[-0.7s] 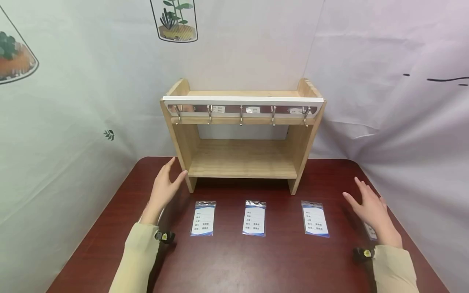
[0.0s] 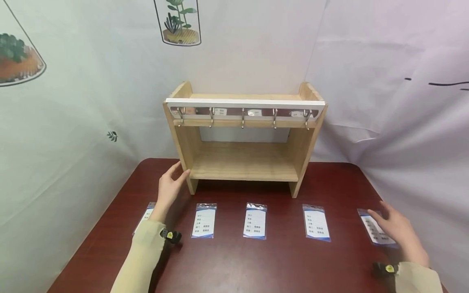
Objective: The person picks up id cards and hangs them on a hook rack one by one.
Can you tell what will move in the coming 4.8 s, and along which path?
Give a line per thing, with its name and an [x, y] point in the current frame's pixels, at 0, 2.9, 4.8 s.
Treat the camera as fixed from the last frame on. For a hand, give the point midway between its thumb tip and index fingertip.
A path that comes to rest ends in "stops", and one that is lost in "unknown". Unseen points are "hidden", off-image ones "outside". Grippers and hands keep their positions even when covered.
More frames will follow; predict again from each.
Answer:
blue and white ID card: [376, 227] hidden [364, 202]

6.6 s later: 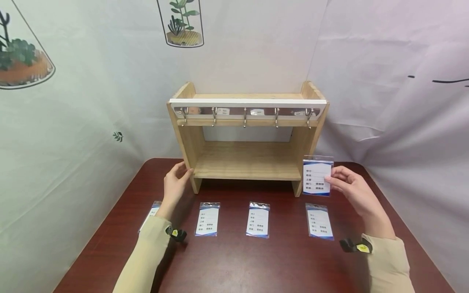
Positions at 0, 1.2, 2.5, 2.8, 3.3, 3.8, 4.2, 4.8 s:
blue and white ID card: [317, 177] [274, 171] [241, 164] [231, 160] [217, 157] [203, 153] [193, 148] [186, 145]
right hand: [326, 178] [282, 172] [247, 161] [236, 157] [222, 152] [207, 147] [196, 141] [188, 137]

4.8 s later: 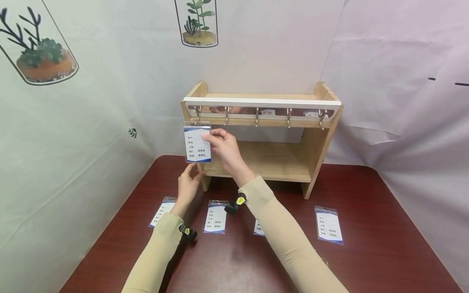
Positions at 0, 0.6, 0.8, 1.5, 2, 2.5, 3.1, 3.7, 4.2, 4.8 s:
right hand: [200, 135] [199, 133] [200, 133] [200, 136] [204, 139] [208, 143] [226, 144] [242, 144] [260, 145] [292, 151]

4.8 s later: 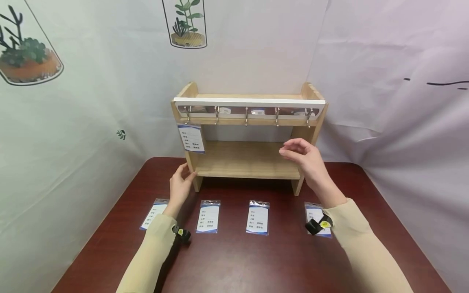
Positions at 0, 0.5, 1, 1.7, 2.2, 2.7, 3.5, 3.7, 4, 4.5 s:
right hand: [281, 149] [310, 154] [320, 171] [324, 199] [327, 209] [324, 212] stops

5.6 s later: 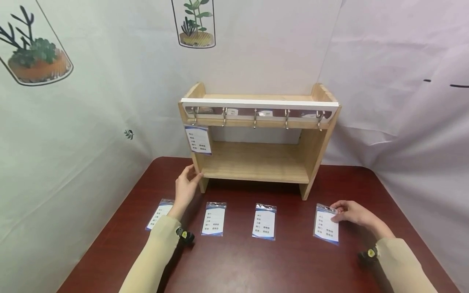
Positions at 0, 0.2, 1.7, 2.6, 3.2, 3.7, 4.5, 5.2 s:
blue and white ID card: [327, 224] [327, 224] [327, 218] [325, 202] [310, 189] [288, 179] [256, 166] [236, 158]
right hand: [332, 218] [332, 218] [332, 206] [333, 191] [317, 175] [292, 164] [257, 151] [235, 139]

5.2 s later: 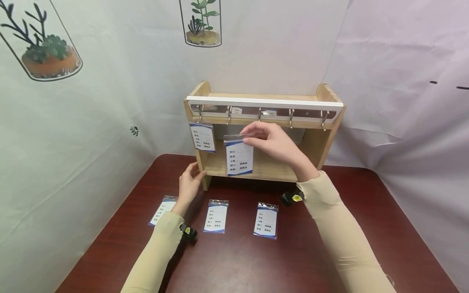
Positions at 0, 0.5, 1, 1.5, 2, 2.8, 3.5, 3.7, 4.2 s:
blue and white ID card: [240, 156] [232, 149] [229, 145] [227, 144] stops
right hand: [239, 137] [232, 132] [229, 126] [227, 124] [227, 123] [227, 122] [233, 123] [236, 124] [244, 125]

